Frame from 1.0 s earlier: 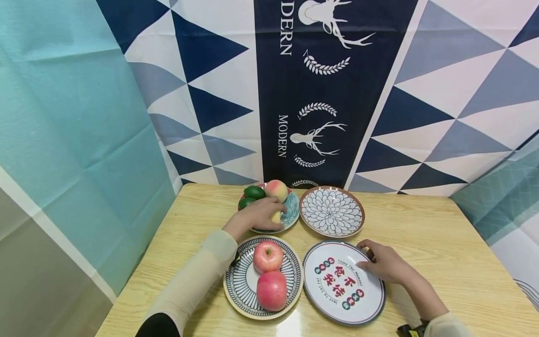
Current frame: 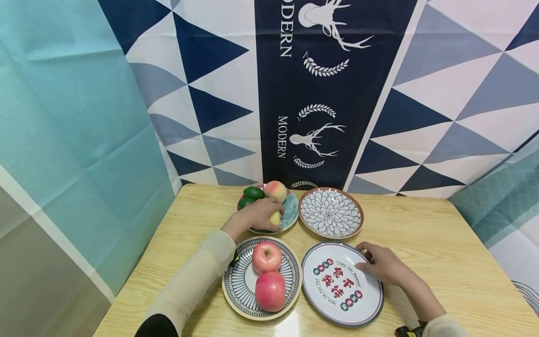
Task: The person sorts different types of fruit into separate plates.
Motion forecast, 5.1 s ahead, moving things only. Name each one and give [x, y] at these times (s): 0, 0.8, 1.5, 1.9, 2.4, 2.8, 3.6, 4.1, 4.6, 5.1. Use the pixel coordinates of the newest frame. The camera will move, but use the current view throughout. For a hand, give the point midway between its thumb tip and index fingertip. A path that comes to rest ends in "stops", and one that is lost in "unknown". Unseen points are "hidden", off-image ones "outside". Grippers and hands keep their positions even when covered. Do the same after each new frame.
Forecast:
pale yellow peach: [270, 215] [285, 219] [310, 229] [327, 233] [341, 239] [354, 244] [345, 255] [344, 260] stops
left hand: [292, 223] [307, 228] [335, 240] [351, 246] [364, 253] [376, 259] [366, 271] [364, 277] [363, 276] [370, 268]

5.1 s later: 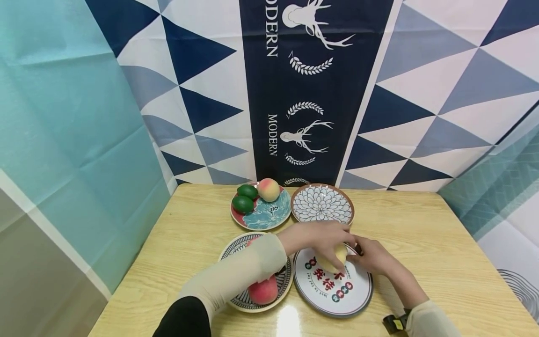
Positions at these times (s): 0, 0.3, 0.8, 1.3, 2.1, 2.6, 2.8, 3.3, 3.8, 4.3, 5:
left hand: [358, 260] [354, 248] [344, 226] [328, 207] [309, 187] [297, 185] [295, 187] [291, 190] stops

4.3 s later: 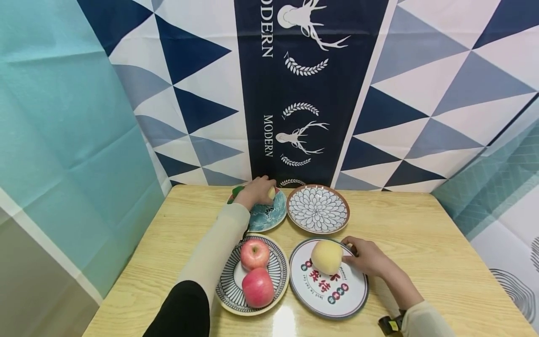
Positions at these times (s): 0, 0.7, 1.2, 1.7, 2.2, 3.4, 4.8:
yellow peach with pink blush: [267, 192] [270, 192] [278, 193] [289, 201] [301, 217] [316, 250] [339, 291]
left hand: [284, 194] [287, 193] [294, 194] [307, 204] [319, 222] [333, 260] [350, 307]

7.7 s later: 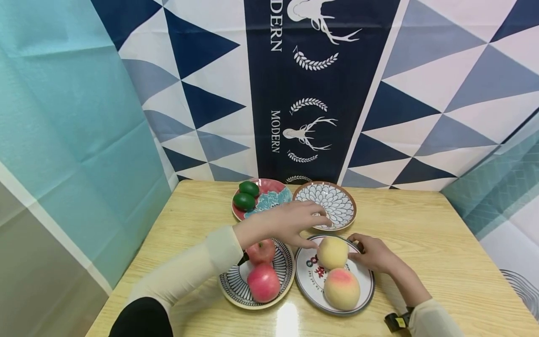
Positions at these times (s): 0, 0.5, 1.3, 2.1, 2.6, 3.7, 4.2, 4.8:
dark green lime: [249, 189] [249, 189] [249, 189] [249, 189] hidden [255, 191] [258, 193] [261, 194]
left hand: [333, 237] [332, 238] [332, 241] [319, 220] [297, 200] [271, 192] [272, 195] [276, 196]
right hand: [356, 250] [365, 234] [357, 202] stops

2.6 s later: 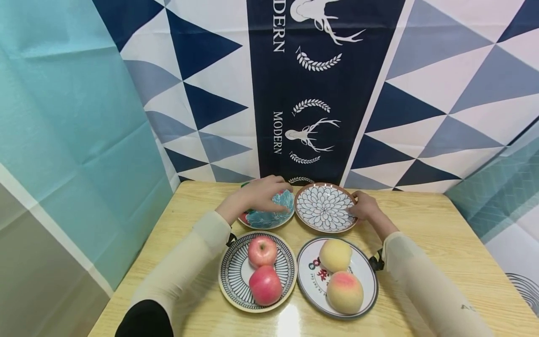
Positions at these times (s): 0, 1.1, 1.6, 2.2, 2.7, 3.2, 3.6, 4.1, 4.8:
dark green lime: hidden [257, 192] [260, 194] [263, 195] [266, 191] [280, 186] [299, 185] [320, 189] [329, 198]
left hand: [299, 201] [273, 194] [274, 196] [277, 197] [282, 193] [296, 189] [315, 189] [335, 193] [343, 203]

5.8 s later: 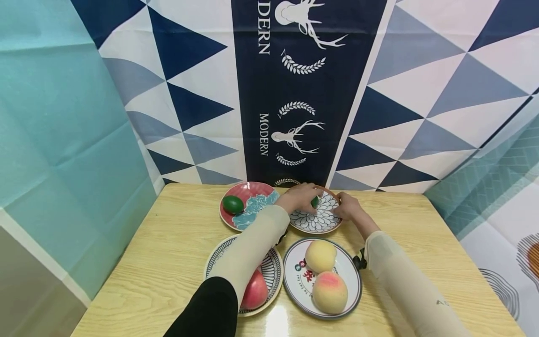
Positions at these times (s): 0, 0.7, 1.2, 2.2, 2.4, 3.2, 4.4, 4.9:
dark green lime: [233, 205] [233, 205] [233, 205] [233, 205] [233, 206] [234, 206] [246, 201] [268, 196]
left hand: [329, 204] [318, 201] [295, 189] [258, 196] [255, 201] [251, 211] [265, 204] [285, 199]

